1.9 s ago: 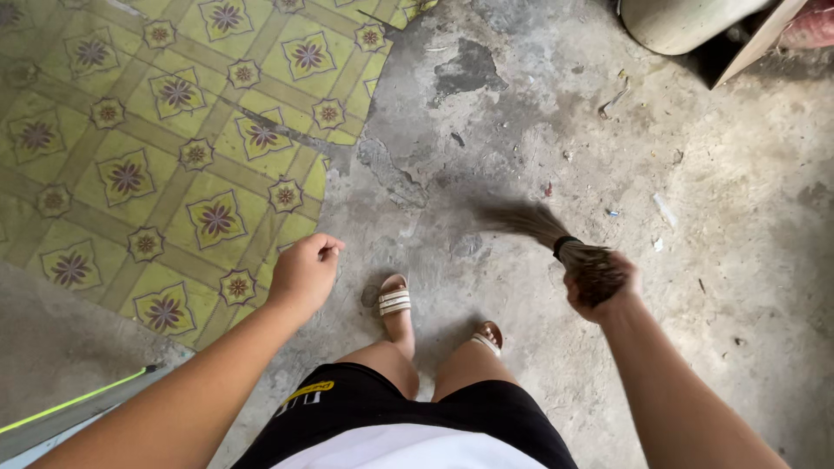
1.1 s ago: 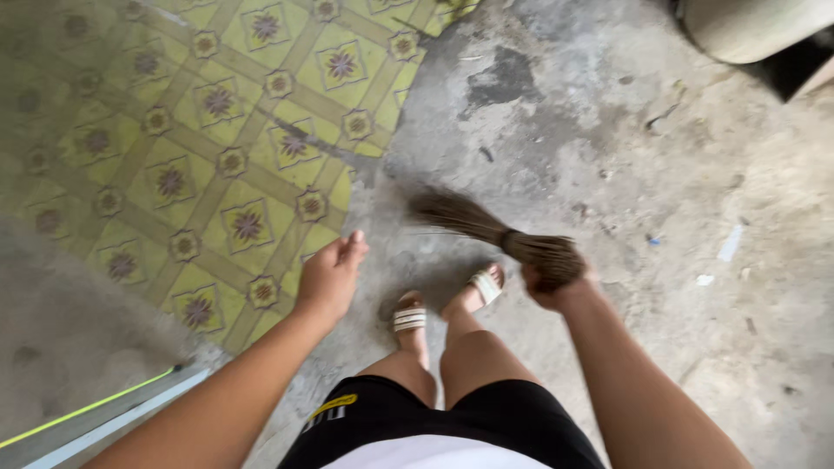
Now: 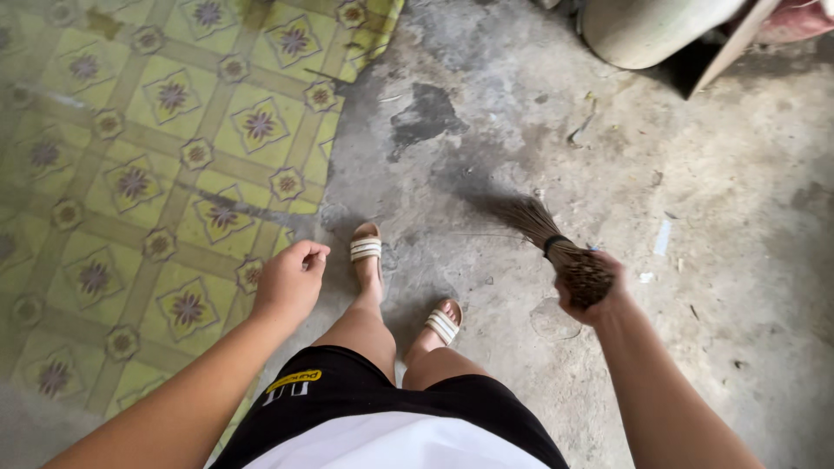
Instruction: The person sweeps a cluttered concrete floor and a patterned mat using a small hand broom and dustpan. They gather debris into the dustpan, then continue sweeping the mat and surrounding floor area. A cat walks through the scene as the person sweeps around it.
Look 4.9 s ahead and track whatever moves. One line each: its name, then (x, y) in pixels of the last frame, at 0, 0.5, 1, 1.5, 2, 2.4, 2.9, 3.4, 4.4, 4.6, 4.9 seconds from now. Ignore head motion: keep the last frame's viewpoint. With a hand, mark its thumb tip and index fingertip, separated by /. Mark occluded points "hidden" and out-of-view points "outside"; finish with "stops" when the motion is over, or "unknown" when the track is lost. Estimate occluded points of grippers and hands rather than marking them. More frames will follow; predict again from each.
brown stick hand broom: (550, 242) (304, 164) (484, 124) (357, 93) (471, 28) (406, 35) outside outside outside outside outside
left hand: (322, 254)/(325, 251) (271, 145)/(275, 147) (256, 125)/(261, 130) (292, 48)/(296, 51) outside (442, 18)/(435, 57) outside outside outside outside outside
right hand: (591, 248)/(561, 260) (342, 157)/(332, 175) (487, 124)/(479, 144) (393, 86)/(382, 99) (482, 38)/(472, 71) (429, 30)/(408, 44) outside outside outside outside outside

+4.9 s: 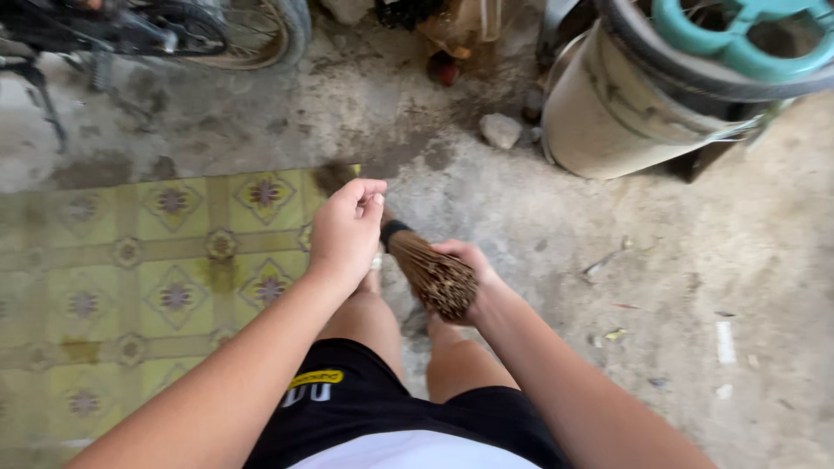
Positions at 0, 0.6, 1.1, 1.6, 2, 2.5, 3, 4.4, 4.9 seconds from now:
brown stick hand broom: (396, 237) (533, 219) (401, 127) (632, 209) (646, 173) (659, 160) (642, 125) hidden (645, 116)
grey plastic swing bin lid: (558, 16) (558, 16) (558, 16) (558, 16) (558, 16) (558, 16) (558, 16) (532, 38) outside
left hand: (380, 199)/(382, 188) (300, 147)/(311, 144) (294, 88)/(305, 93) (424, 51)/(431, 45) outside outside outside outside outside
right hand: (433, 244)/(414, 264) (548, 234)/(529, 241) (442, 139)/(420, 147) (671, 204)/(660, 178) (739, 136)/(692, 131) (753, 133)/(743, 112) (718, 101)/(683, 109) (536, 24)/(538, 28) outside

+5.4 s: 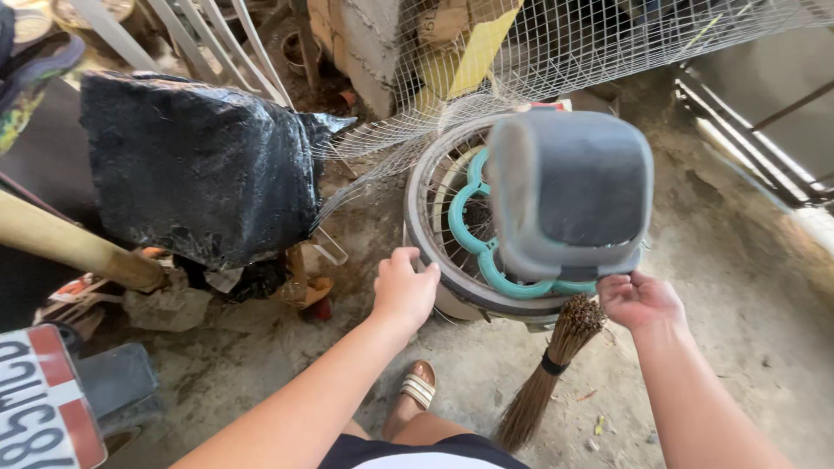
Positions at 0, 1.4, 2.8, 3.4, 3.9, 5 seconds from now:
cardboard box wrapped in black plastic: (206, 169) (206, 169) (217, 188) (204, 178) (203, 236) (266, 446)
left hand: (434, 265)/(412, 252) (330, 179)/(320, 180) (199, 248)/(189, 252) (183, 177)/(169, 210) (195, 292)/(175, 305) outside
right hand: (632, 267)/(624, 259) (484, 72)/(495, 125) (242, 128)/(244, 120) (221, 235)/(210, 226) (246, 341)/(235, 331) outside/(433, 458)

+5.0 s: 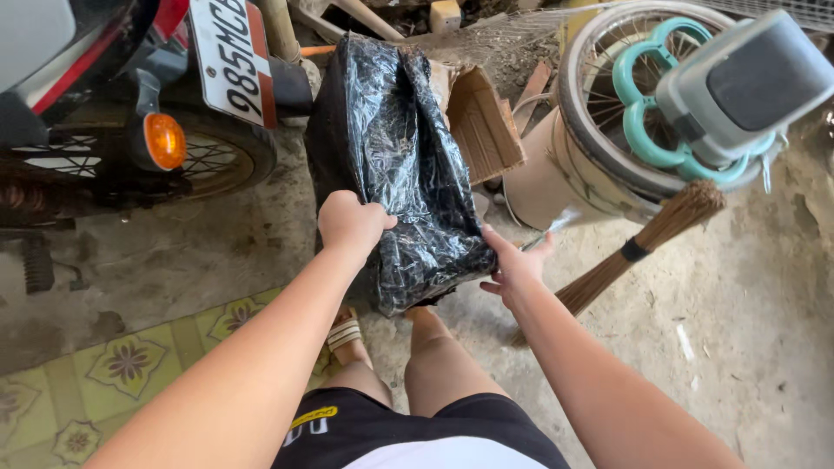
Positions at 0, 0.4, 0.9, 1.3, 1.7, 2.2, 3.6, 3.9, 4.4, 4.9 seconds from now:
brown stick hand broom: (623, 258) (623, 258) (623, 258) (623, 258) (623, 258) (623, 258) (623, 258) (623, 258) (625, 263) (591, 264)
cardboard box wrapped in black plastic: (407, 169) (438, 292) (541, 414) outside hidden hidden outside hidden hidden hidden
left hand: (387, 220)/(366, 224) (431, 306)/(406, 309) outside outside unknown
right hand: (486, 230)/(539, 235) (554, 312)/(502, 329) (612, 416)/(536, 421) outside unknown

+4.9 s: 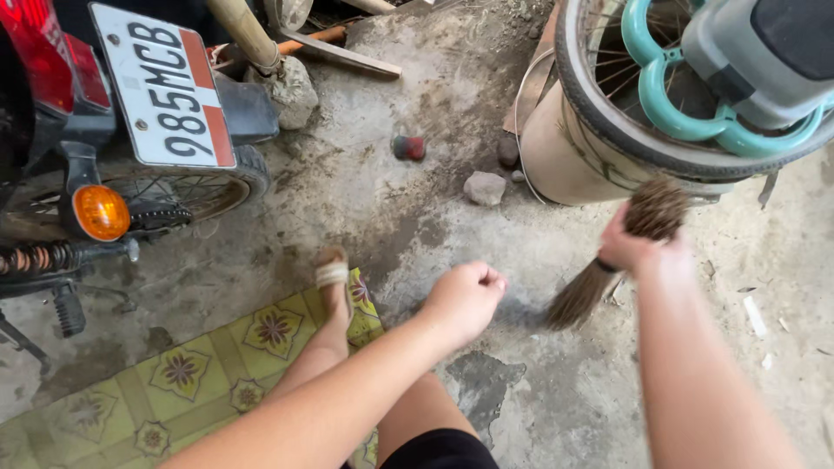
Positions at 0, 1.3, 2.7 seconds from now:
brown stick hand broom: (610, 261) (489, 19) (464, 87)
left hand: (504, 282)/(499, 292) (421, 17)/(430, 27) (383, 27)/(392, 41)
right hand: (695, 227)/(668, 214) (468, 49)/(468, 56) (484, 68)/(468, 85)

